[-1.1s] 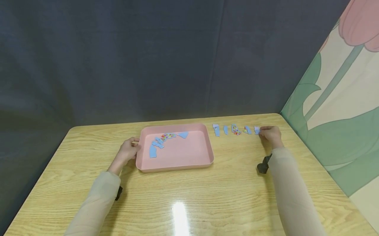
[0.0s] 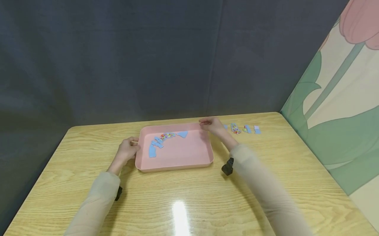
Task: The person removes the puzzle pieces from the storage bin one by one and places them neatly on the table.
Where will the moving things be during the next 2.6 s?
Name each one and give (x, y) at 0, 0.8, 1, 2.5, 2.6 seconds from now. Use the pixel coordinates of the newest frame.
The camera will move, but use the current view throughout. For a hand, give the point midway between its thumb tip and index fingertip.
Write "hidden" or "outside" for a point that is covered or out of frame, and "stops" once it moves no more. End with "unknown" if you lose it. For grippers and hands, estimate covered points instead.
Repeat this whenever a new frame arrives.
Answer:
triangular blue puzzle piece: (183, 134) (183, 134) (183, 134) (189, 138) (191, 137)
right hand: (205, 124) (192, 134) (192, 134) (194, 136) (196, 134)

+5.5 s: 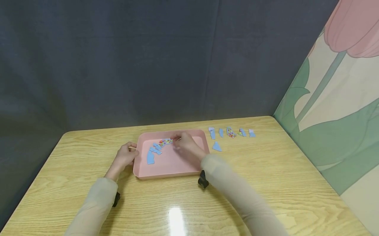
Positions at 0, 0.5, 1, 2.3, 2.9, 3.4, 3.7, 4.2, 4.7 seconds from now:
multicoloured patterned puzzle piece: (166, 142) (166, 142) (166, 144) (194, 130) (217, 133) (226, 142) stops
right hand: (178, 142) (173, 142) (174, 143) (200, 128) (224, 130) (232, 139) (234, 141) (234, 142) (233, 137)

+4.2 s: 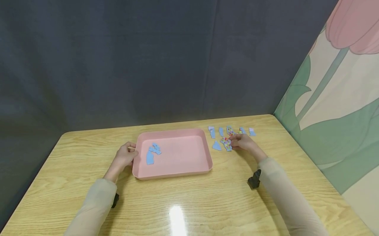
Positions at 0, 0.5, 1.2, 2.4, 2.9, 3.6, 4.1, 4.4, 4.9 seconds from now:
large tapered blue puzzle piece: (150, 158) (150, 158) (150, 158) (148, 155) (148, 159) (162, 150) (189, 136) (208, 132) (229, 136)
right hand: (234, 141) (233, 137) (180, 143) (152, 158) (153, 161) (167, 147) (194, 133) (214, 130) (235, 134)

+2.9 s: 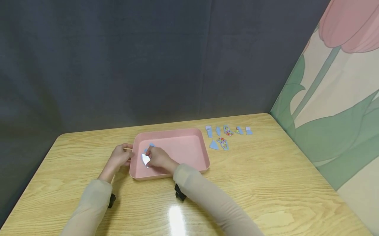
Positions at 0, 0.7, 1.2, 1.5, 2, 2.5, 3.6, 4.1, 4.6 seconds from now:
large tapered blue puzzle piece: (146, 159) (159, 150) (186, 136) (205, 132) (225, 135) (234, 141) (235, 143) stops
right hand: (151, 161) (164, 147) (191, 133) (210, 129) (232, 133) (240, 139) (240, 141) (242, 141) (230, 134)

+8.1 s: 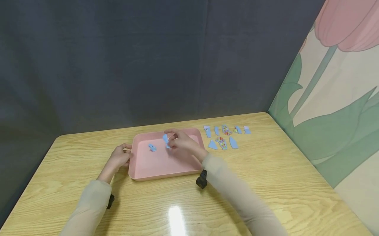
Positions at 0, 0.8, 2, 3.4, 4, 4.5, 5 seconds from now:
narrow blue puzzle piece: (166, 141) (204, 133) (239, 136) (243, 141) stops
right hand: (170, 139) (208, 129) (243, 133) (249, 135) (226, 127) (189, 131) (171, 139)

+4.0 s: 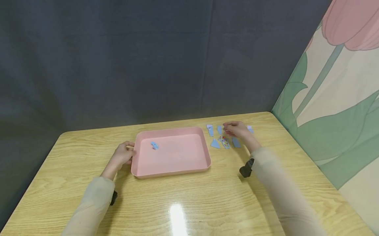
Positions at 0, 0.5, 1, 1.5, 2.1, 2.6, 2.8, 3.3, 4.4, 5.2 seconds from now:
small blue puzzle piece with red spot: (155, 145) (155, 145) (155, 145) (155, 145) (155, 145) (156, 146) (156, 146) (155, 148) (163, 138) (180, 133)
right hand: (228, 126) (191, 130) (174, 137) (166, 143) (162, 146) (159, 148) (160, 148) (160, 149) (167, 138) (184, 131)

